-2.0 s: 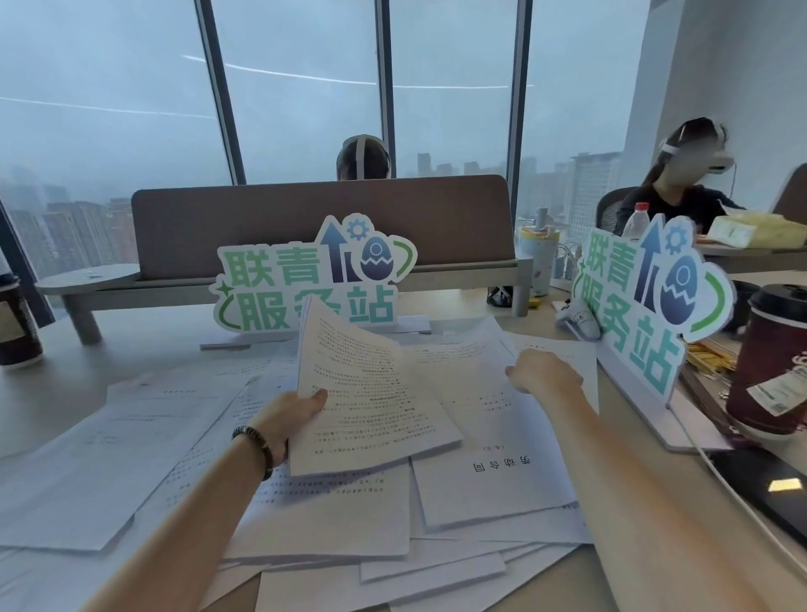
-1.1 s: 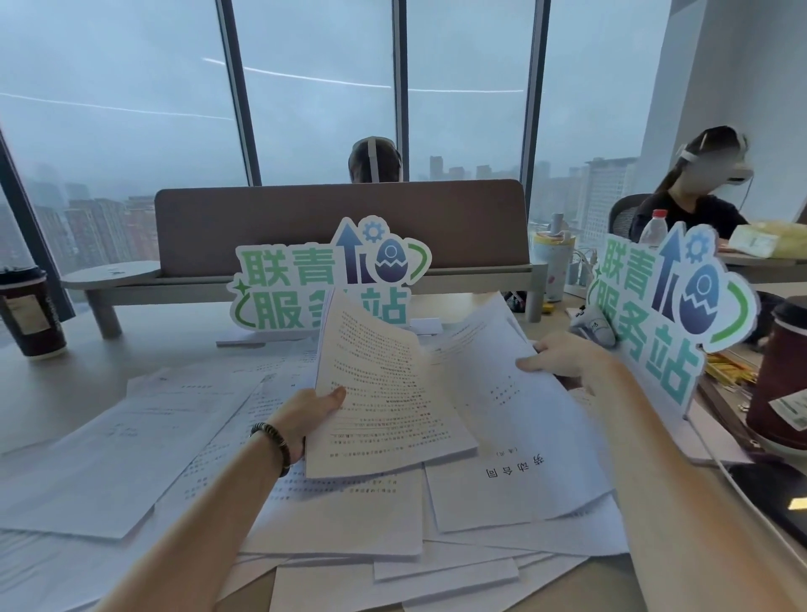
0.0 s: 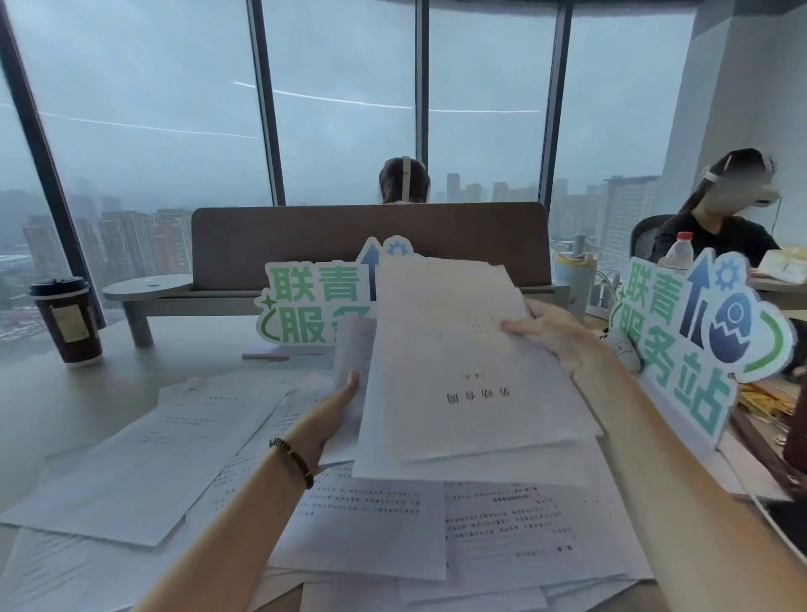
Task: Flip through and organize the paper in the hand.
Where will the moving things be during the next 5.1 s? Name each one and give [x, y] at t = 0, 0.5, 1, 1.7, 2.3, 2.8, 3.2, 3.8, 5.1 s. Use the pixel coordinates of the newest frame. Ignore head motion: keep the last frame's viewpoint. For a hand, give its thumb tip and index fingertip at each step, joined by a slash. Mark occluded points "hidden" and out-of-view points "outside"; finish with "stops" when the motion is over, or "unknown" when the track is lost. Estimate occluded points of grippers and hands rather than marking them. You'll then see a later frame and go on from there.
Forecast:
stack of printed papers: [359, 391] [417, 397] [421, 329] [411, 345] [408, 348] [410, 348] [411, 350] [409, 352] [393, 424]
contract sheets with title cover: [469, 363] [429, 393] hidden hidden hidden hidden hidden hidden hidden
left hand: [366, 371]/[380, 386] [386, 403]/[392, 400] [369, 352]/[376, 345] [374, 370]/[380, 360] [372, 369]/[378, 361] [373, 372]/[378, 361] [370, 371]/[381, 361] [373, 375]/[379, 364] [355, 418]/[355, 428]
right hand: [497, 328]/[496, 312] [466, 389]/[461, 382] [474, 316]/[478, 314] [464, 326]/[478, 308] [448, 255]/[483, 176] [446, 235]/[471, 164] [455, 240]/[449, 189] [452, 280]/[483, 242] [489, 408]/[512, 396]

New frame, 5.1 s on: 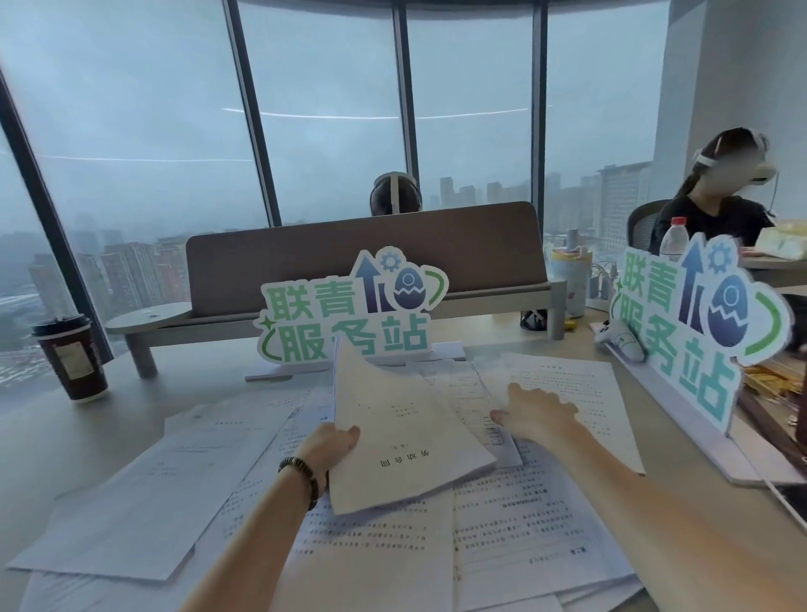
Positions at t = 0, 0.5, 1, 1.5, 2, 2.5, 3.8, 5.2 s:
stack of printed papers: [397, 435] [399, 433] [399, 431] [400, 430] [401, 432] [396, 429] [379, 409] [380, 395]
sheets with printed table form: [485, 423] [485, 420] [487, 409] [501, 415] [498, 409] [507, 405] [452, 372] [448, 344]
left hand: [359, 433]/[360, 443] [360, 433]/[363, 443] [361, 429]/[367, 436] [361, 429]/[363, 438] [362, 430]/[365, 440] [361, 431]/[365, 441] [390, 421]/[394, 412] [355, 387]/[366, 393]
right hand: [493, 412]/[516, 397] [484, 420]/[510, 400] [481, 426]/[498, 402] [503, 409]/[521, 401] [516, 401]/[528, 403] [487, 359]/[503, 365] [497, 329]/[497, 331] [503, 351]/[496, 363]

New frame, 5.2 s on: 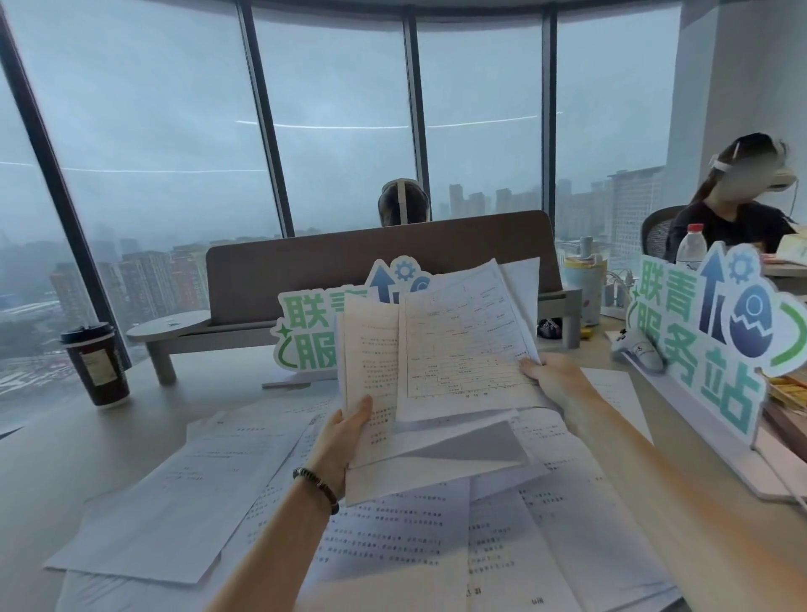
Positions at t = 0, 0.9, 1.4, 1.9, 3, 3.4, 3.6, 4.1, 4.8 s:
stack of printed papers: [397, 404] [431, 396] [423, 356] [420, 369] [413, 443] stops
sheets with printed table form: [464, 353] [431, 377] hidden hidden hidden hidden hidden hidden hidden
sheets with printed paragraphs: hidden hidden hidden hidden [482, 415] [485, 418] [488, 400] [506, 424] [518, 423]
left hand: [373, 396]/[384, 401] [393, 412]/[396, 402] [393, 395]/[395, 384] [390, 397]/[395, 387] [371, 439]/[369, 456] [376, 436]/[372, 448] stops
right hand: [520, 361]/[513, 372] [483, 383]/[471, 372] [470, 363]/[477, 338] [467, 364]/[482, 359] [495, 427]/[506, 406] [484, 435]/[505, 405] [505, 407]/[514, 412] [539, 410]/[550, 414] [556, 422]/[572, 419]

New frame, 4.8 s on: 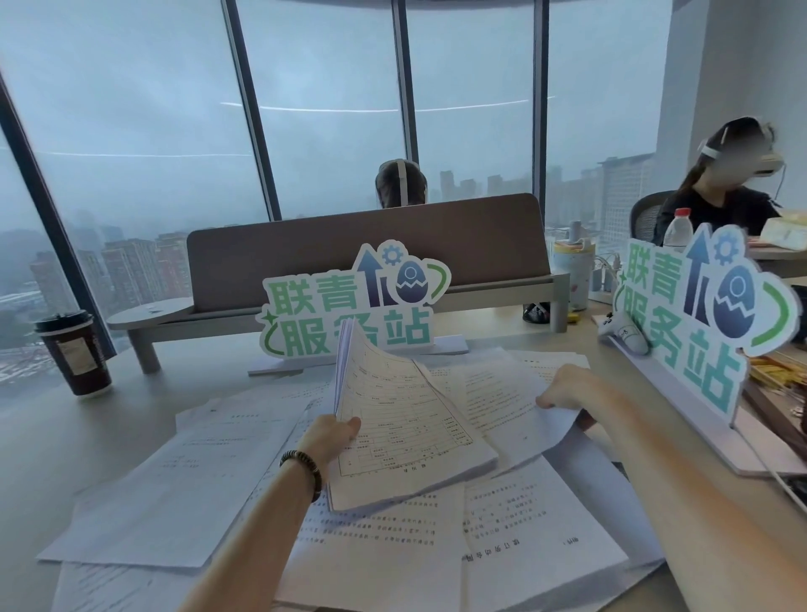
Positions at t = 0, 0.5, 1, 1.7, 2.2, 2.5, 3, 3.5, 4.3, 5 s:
stack of printed papers: [397, 424] [397, 421] [398, 418] [373, 399] [389, 404] [382, 401] [390, 397] [384, 398] [404, 397] [416, 368]
sheets with printed paragraphs: [504, 406] [527, 397] [508, 361] [461, 386] [443, 381] [439, 378] [441, 378] [441, 384] [448, 383] [422, 368]
left hand: [358, 419]/[361, 432] [360, 419]/[359, 430] [367, 408]/[351, 418] [381, 400]/[383, 397] [382, 415]/[388, 411] [364, 401]/[373, 403] [365, 395]/[381, 401] [355, 393]/[369, 399] [367, 381]/[385, 390] [379, 393]/[386, 380]
right hand: [542, 404]/[557, 401] [496, 344]/[507, 362] [444, 260]/[458, 264] [504, 374]/[511, 364] [499, 363]/[498, 377] [495, 388]/[499, 384] [483, 381]/[491, 377] [493, 362]/[493, 386] [493, 372]/[487, 368] [474, 352]/[467, 341]

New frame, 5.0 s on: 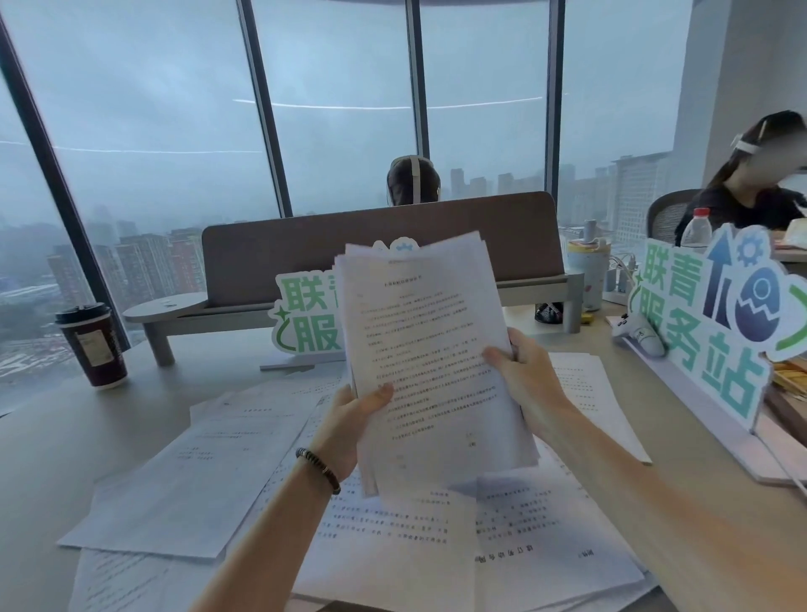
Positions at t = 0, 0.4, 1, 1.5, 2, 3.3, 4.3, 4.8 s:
stack of printed papers: [429, 366] [416, 348] [407, 356] [409, 419] [404, 414] [418, 422] stops
sheets with printed notice: [532, 520] [532, 520] [532, 520] [534, 513] [536, 488] [550, 445] [549, 421] [519, 347]
left hand: [392, 390]/[398, 378] [384, 371]/[392, 372] [379, 378]/[387, 378] [368, 415]/[368, 426] [366, 416]/[370, 424] [381, 422]/[385, 428] stops
right hand: [488, 351]/[481, 340] [473, 352]/[480, 330] [472, 365]/[470, 368] [508, 413]/[520, 391] [504, 419]/[518, 398] [557, 405]/[574, 395] [540, 385]/[546, 380] [477, 294]/[494, 303]

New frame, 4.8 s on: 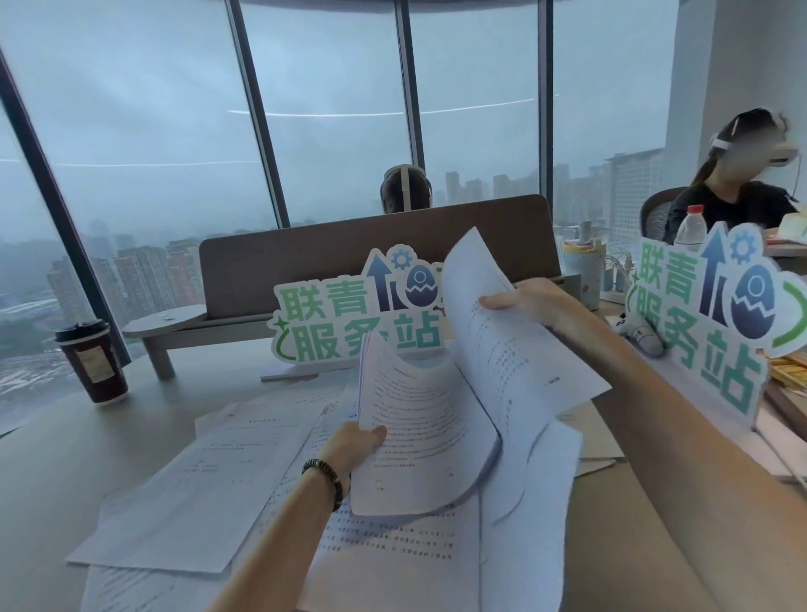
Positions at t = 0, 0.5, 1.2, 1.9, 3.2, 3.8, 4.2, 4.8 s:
stack of printed papers: [416, 432] [372, 397] [433, 398] [428, 357] [424, 365] [413, 359] [402, 389] [406, 434]
sheets with printed notice: [517, 353] [457, 363] [446, 401] hidden hidden hidden hidden hidden
loose white sheets: [562, 550] [562, 550] [562, 550] [562, 550] [562, 550] [562, 550] [562, 550] [574, 508]
left hand: [386, 428]/[389, 438] [382, 412]/[389, 419] [399, 407]/[403, 401] [387, 381]/[395, 372] [388, 385]/[396, 382] [384, 384]/[388, 376] [371, 399]/[375, 405] [367, 428]/[365, 440]
right hand: [474, 300]/[492, 308] [484, 308]/[491, 306] [483, 366]/[486, 350] [478, 320]/[495, 285] [429, 272]/[456, 206] [467, 374]/[480, 364] [492, 377]/[507, 390] [488, 413]/[502, 388]

